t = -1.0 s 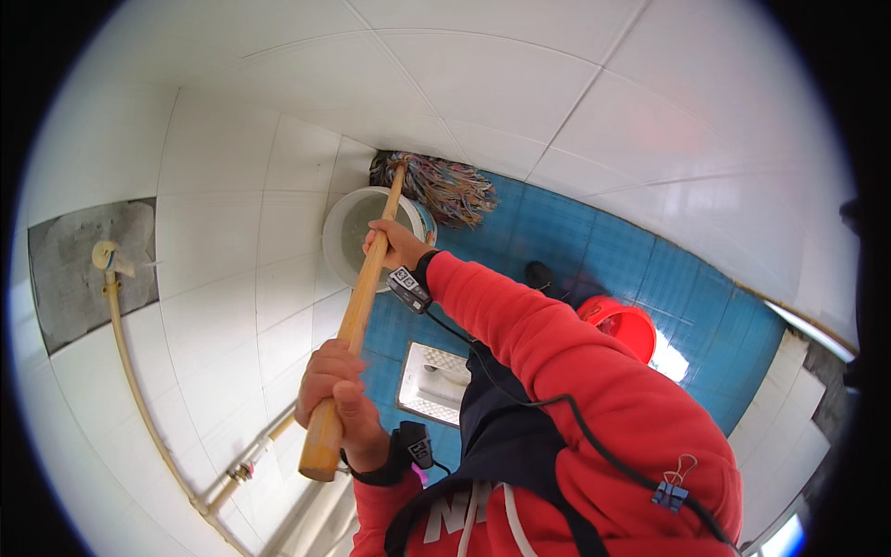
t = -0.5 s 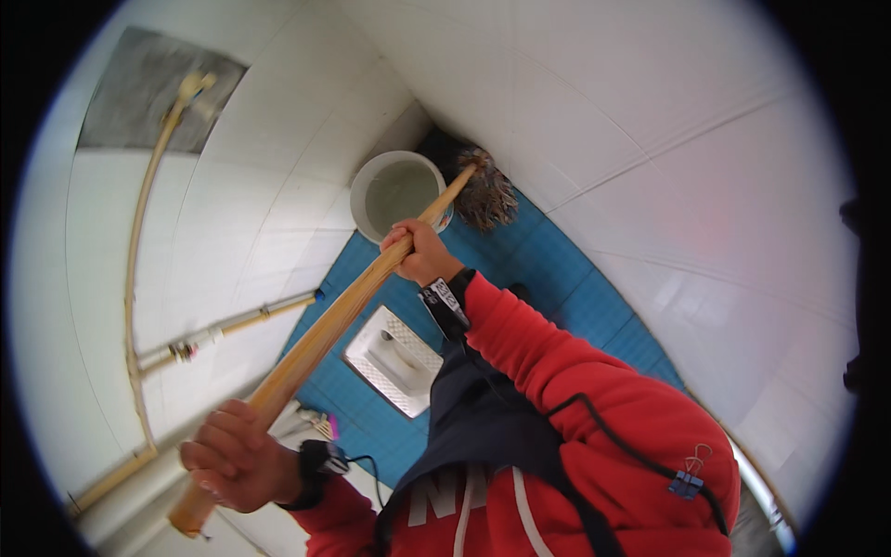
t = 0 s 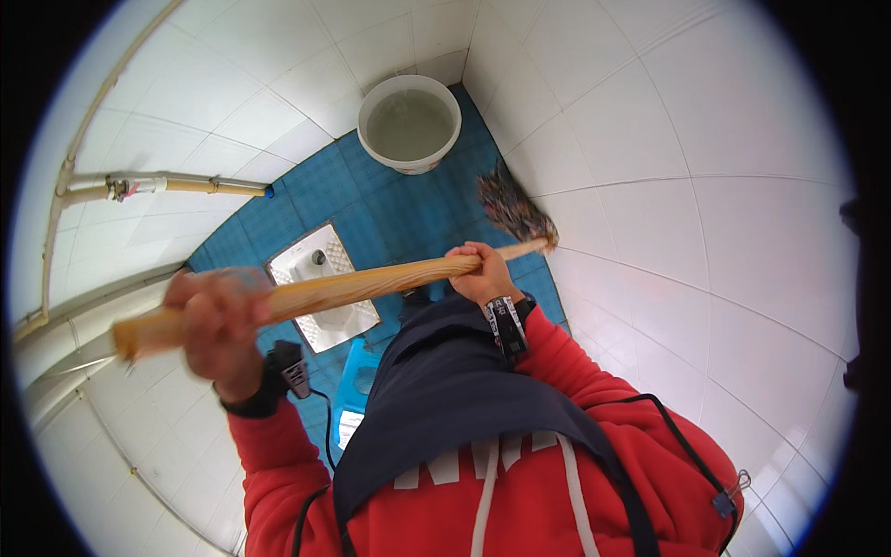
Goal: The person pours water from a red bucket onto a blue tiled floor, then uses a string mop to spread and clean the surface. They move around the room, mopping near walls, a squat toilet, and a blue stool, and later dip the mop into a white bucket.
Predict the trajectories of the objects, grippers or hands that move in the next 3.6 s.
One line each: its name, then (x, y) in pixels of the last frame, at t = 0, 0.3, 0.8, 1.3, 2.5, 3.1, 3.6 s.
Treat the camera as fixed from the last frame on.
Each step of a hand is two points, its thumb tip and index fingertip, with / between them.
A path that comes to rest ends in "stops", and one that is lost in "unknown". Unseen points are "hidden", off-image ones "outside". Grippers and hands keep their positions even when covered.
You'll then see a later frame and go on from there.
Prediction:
string mop with wooden handle: (418, 273) (414, 298) (397, 273) (389, 268) (276, 353) (301, 319) (294, 316)
left hand: (198, 303)/(206, 318) (240, 320)/(248, 335) (255, 485)/(251, 474) (336, 373)/(319, 385) (259, 389)/(258, 404) (280, 385)/(284, 394) (235, 452)/(258, 454)
right hand: (469, 242)/(477, 249) (460, 264)/(466, 268) (426, 214)/(435, 220) (400, 237)/(400, 240) outside outside (445, 148)/(453, 161)

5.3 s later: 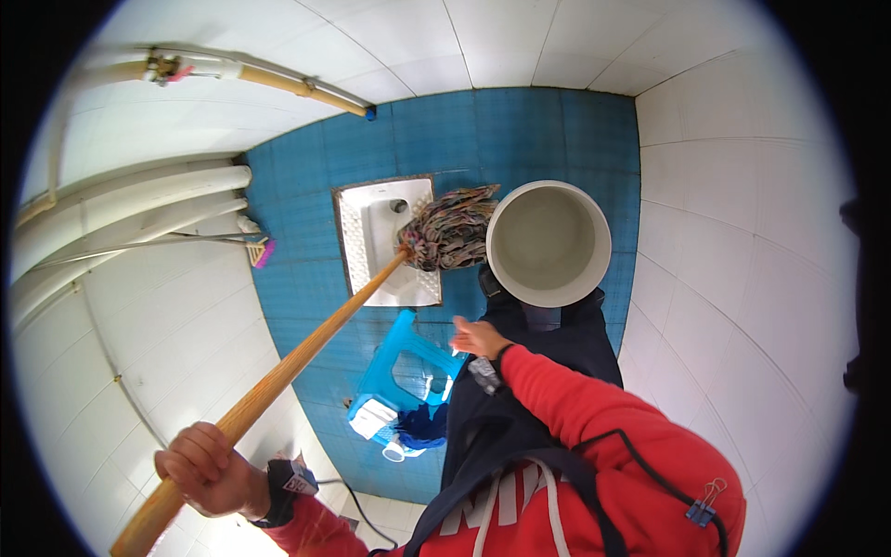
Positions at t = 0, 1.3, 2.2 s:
string mop with wooden handle: (329, 329) (577, 203) (507, 265)
left hand: (163, 475)/(193, 484) (596, 290)/(569, 315) unknown
right hand: (461, 317)/(457, 333) (568, 164)/(566, 162) (402, 209)/(406, 216)

